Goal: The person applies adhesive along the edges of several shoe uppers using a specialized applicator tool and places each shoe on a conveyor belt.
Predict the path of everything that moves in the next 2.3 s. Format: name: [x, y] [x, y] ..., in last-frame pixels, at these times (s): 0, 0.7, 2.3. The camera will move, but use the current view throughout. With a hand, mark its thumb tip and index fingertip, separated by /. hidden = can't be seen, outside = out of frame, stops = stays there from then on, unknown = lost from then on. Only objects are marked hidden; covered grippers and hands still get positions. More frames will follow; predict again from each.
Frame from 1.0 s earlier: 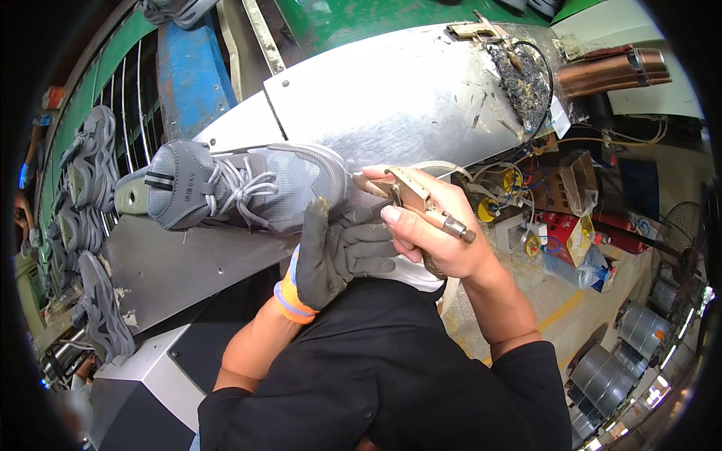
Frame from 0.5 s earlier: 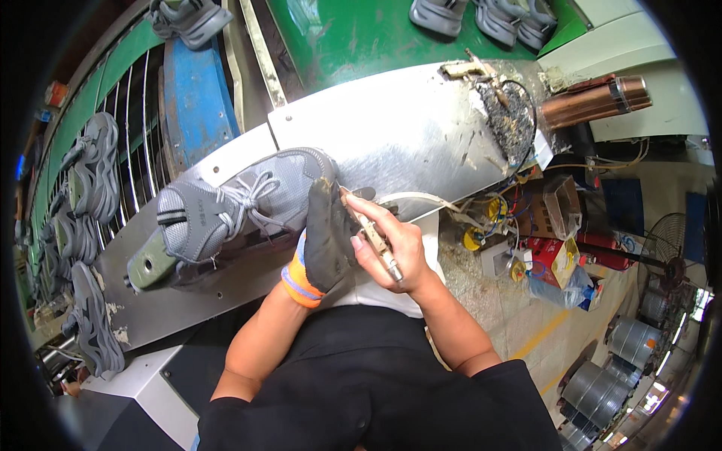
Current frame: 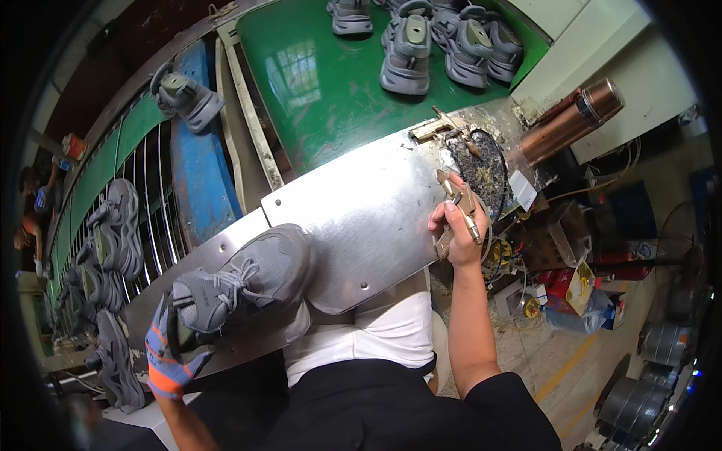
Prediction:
gray sneaker on a green last: [239, 282] [368, 59] [363, 69]
left hand: [204, 348]/[171, 301] [365, 67]/[340, 47] [261, 352]/[261, 327]

